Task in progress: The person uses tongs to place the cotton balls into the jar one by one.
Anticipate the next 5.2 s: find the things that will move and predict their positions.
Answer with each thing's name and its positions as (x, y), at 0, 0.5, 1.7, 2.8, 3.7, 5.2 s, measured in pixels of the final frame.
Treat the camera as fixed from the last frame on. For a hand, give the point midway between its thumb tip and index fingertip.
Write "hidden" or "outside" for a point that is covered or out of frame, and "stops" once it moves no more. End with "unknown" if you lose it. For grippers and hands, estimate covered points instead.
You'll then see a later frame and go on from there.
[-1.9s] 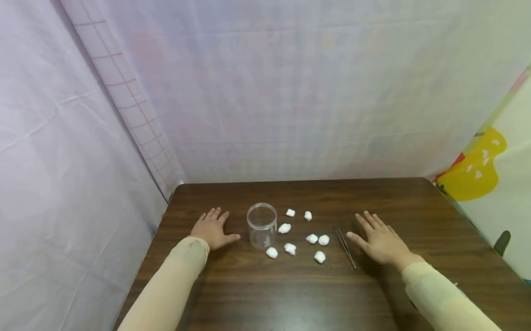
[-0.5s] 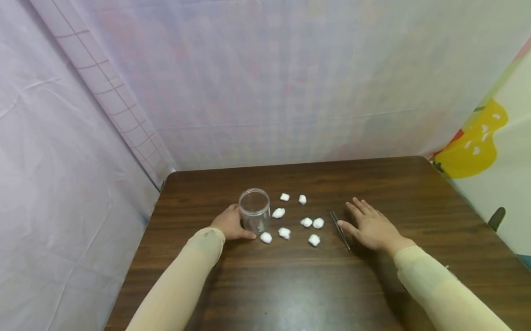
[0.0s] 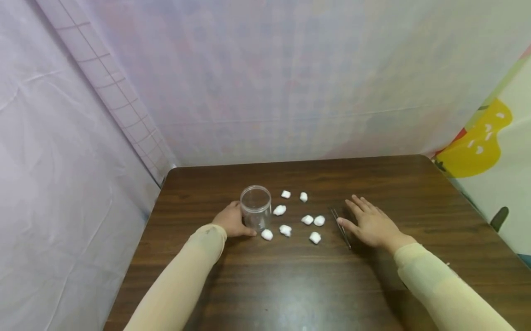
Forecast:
metal tweezers: (341, 227) (341, 228) (336, 214) (331, 218) (330, 217) (326, 204)
white cotton ball: (319, 221) (319, 221) (319, 221) (319, 221) (320, 222) (316, 207)
right hand: (348, 209) (349, 220) (346, 217) (340, 217) (340, 218) (341, 206)

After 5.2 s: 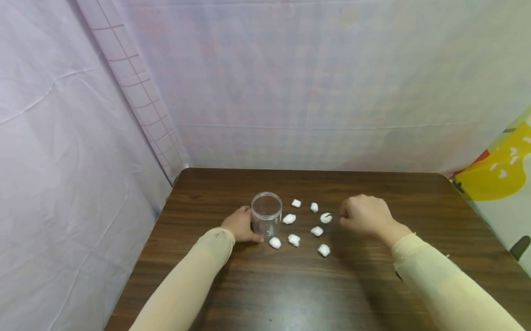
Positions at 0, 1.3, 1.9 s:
metal tweezers: (337, 216) (280, 203) (279, 204)
white cotton ball: (326, 218) (269, 206) (266, 210)
right hand: (352, 219) (297, 204) (297, 204)

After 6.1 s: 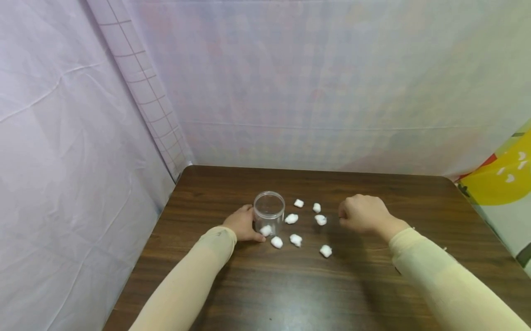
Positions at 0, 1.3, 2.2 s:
metal tweezers: (335, 217) (292, 193) (285, 203)
white cotton ball: (320, 220) (276, 196) (272, 207)
right hand: (351, 219) (308, 196) (302, 203)

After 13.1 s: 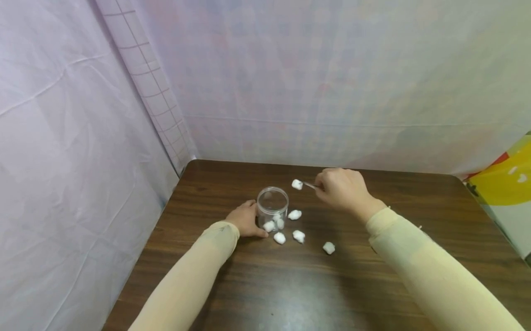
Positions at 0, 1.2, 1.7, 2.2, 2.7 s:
metal tweezers: (313, 187) (294, 197) (294, 196) (310, 190) (310, 206)
white cotton ball: (297, 185) (277, 209) stops
right hand: (326, 189) (306, 198) (307, 197) (322, 193) (328, 209)

